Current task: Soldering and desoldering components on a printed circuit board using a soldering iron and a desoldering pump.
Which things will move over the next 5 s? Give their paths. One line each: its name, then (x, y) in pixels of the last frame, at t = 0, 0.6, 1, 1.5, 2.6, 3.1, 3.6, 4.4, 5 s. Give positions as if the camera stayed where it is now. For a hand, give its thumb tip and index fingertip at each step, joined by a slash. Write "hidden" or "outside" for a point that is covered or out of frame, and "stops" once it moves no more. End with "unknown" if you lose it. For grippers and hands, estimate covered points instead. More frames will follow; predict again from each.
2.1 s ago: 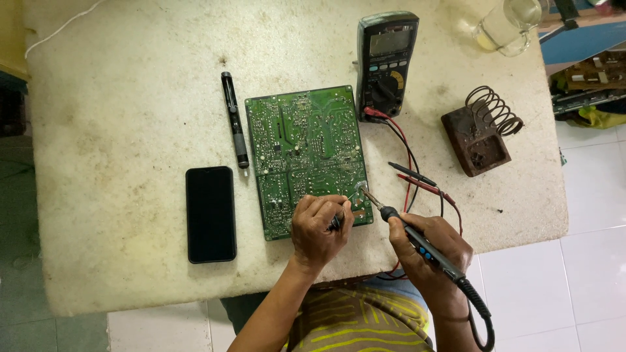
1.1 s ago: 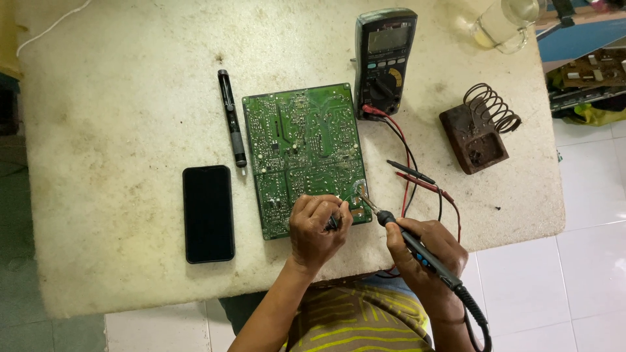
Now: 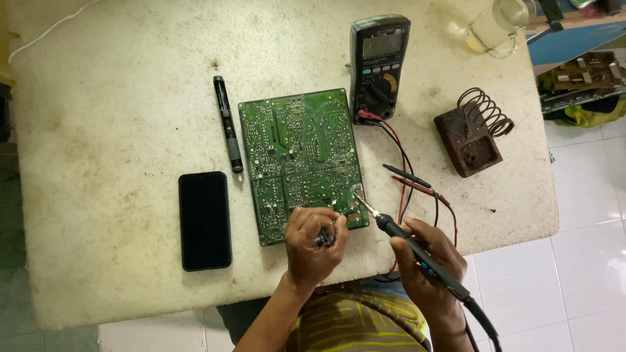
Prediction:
black and blue soldering iron: (411, 245) (436, 274) (429, 261) (442, 256) (417, 251) (412, 251) (415, 253) (414, 249) (427, 258)
small spool of solder wire: (324, 236) (364, 283) (354, 299) (325, 261) (331, 231) (331, 230) (328, 234) (328, 233) (332, 238)
left hand: (343, 218)/(336, 231) (396, 282)/(385, 260) (390, 298)/(393, 297) (349, 254)/(347, 251) (342, 214)/(337, 211) (343, 214)/(337, 211) (337, 218)/(331, 218) (339, 218)/(333, 217) (343, 222)/(339, 222)
right hand: (399, 240)/(408, 225) (409, 291)/(429, 274) (396, 276)/(418, 257) (419, 263)/(432, 246) (407, 244)/(406, 234) (401, 245)/(399, 232) (405, 246)/(404, 236) (406, 243)/(401, 233) (420, 251)/(419, 242)

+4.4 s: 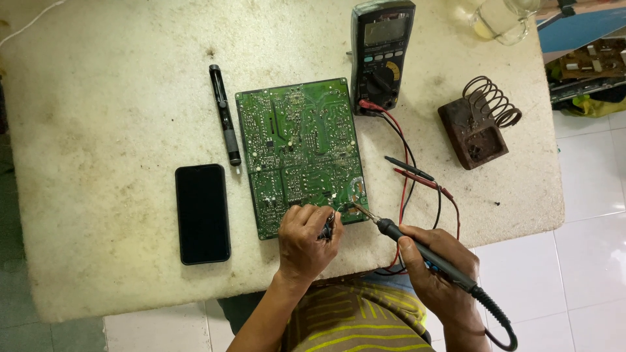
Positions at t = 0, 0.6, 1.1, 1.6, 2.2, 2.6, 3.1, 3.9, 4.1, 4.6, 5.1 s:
black and blue soldering iron: (414, 246) (427, 255) (422, 254) (421, 254) (420, 263) (420, 263) (420, 262) (416, 262) (412, 260) stops
small spool of solder wire: (327, 229) (330, 235) (332, 234) (333, 234) (330, 243) (332, 244) (332, 244) (324, 250) (321, 251) stops
left hand: (337, 214)/(331, 213) (341, 218)/(337, 218) (344, 218)/(339, 217) (344, 218)/(339, 218) (342, 225)/(338, 225) (342, 228)/(337, 228) (342, 228)/(337, 228) (335, 233)/(330, 233) (331, 234)/(325, 232) stops
right hand: (405, 240)/(401, 229) (420, 247)/(419, 238) (415, 247)/(413, 240) (415, 248)/(412, 239) (414, 256)/(412, 247) (411, 256)/(410, 247) (411, 256)/(410, 247) (412, 256)/(409, 247) (407, 255)/(404, 246) (404, 254)/(400, 245) (402, 254)/(399, 244)

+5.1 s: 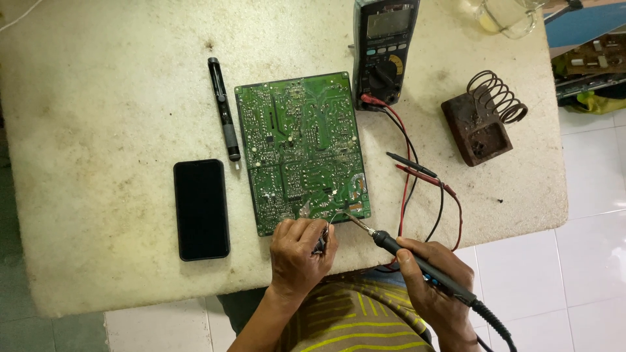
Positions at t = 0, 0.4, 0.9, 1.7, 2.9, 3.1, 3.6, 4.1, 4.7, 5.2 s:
black and blue soldering iron: (411, 258) (406, 254) (405, 254) (426, 246) (503, 206) stops
small spool of solder wire: (320, 244) (320, 237) (322, 233) (331, 267) (269, 240) (269, 239) (269, 239) (269, 239) (125, 252) (272, 253)
left hand: (331, 227)/(326, 225) (330, 222)/(324, 217) (336, 217)/(327, 218) (362, 258)/(354, 256) (284, 225)/(274, 228) (283, 225)/(274, 227) (284, 225)/(274, 228) (284, 225)/(274, 228) (134, 228)/(137, 237) (292, 245)/(283, 254)
right hand: (404, 252)/(401, 242) (395, 246)/(393, 236) (395, 245)/(392, 236) (415, 258)/(408, 240) (477, 197)/(495, 193) stops

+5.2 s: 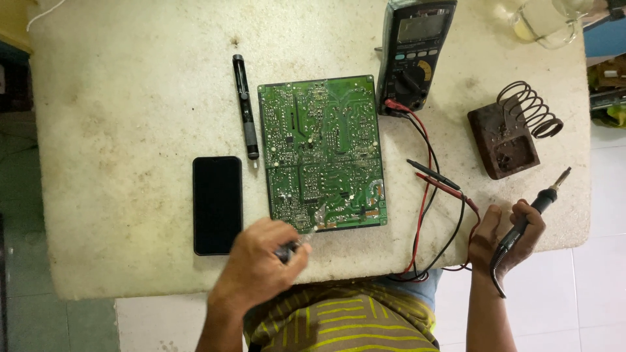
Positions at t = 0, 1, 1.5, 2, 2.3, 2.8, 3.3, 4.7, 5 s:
black and blue soldering iron: (524, 223) (523, 220) (523, 220) (511, 264) (447, 277) (435, 262) (426, 259) (421, 252) (416, 248)
small spool of solder wire: (286, 252) (331, 259) (331, 259) (369, 313) (350, 307) (312, 249) (317, 248) (320, 243) (321, 238)
left hand: (306, 247)/(296, 255) (339, 244)/(332, 245) (340, 244)/(331, 247) (399, 307)/(389, 302) (382, 304)/(375, 297) (330, 235)/(325, 231) (334, 233)/(330, 228) (337, 228)/(330, 223) (336, 221)/(330, 218)
right hand: (499, 210)/(519, 207) (498, 209)/(516, 206) (497, 209)/(516, 207) (488, 292)/(486, 262) (405, 303)/(447, 306) (437, 276)/(430, 257) (433, 256)/(424, 247) (430, 249)/(421, 239) (424, 244)/(416, 236)

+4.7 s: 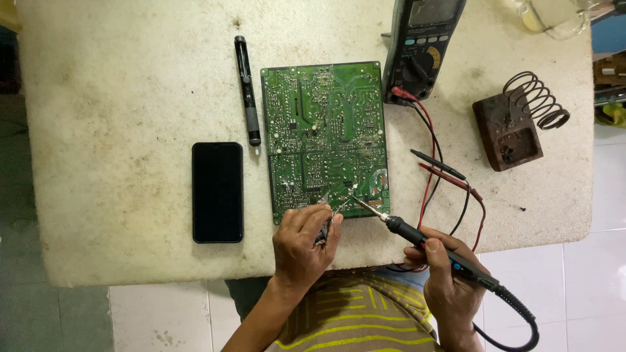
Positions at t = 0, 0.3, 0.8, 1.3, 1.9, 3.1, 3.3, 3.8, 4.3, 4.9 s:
black and blue soldering iron: (424, 243) (419, 239) (418, 240) (419, 240) (415, 236) (416, 245) (416, 244) (416, 244) (415, 245) (408, 245)
right hand: (433, 240)/(423, 231) (427, 235)/(418, 227) (424, 236)/(415, 227) (426, 235)/(417, 227) (423, 232)/(415, 223) (422, 241)/(414, 232) (422, 240)/(414, 231) (420, 240)/(412, 232) (421, 242)/(413, 233) (413, 241)/(405, 234)

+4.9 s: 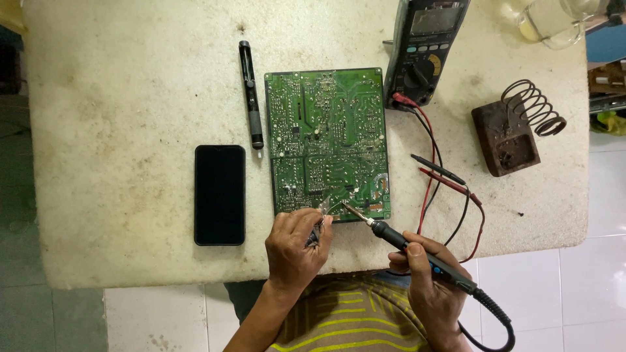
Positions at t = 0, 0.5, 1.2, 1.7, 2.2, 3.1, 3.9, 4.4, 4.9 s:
small spool of solder wire: (313, 236) (314, 236) (311, 242) (313, 242) (314, 241) (322, 243) (311, 241) (305, 246) (306, 246)
left hand: (329, 219)/(322, 216) (330, 218)/(325, 216) (328, 225)/(322, 222) (330, 226)/(324, 224) (330, 225)/(325, 225) (338, 226)/(331, 225) (328, 226)/(321, 225) (322, 230)/(315, 228) (323, 230)/(316, 228)
right hand: (415, 244)/(407, 236) (413, 245)/(405, 236) (425, 252)/(416, 244) (418, 251)/(409, 243) (416, 250)/(408, 243) (423, 253)/(416, 244) (423, 252)/(414, 243) (412, 249)/(402, 241) (411, 249)/(402, 240)

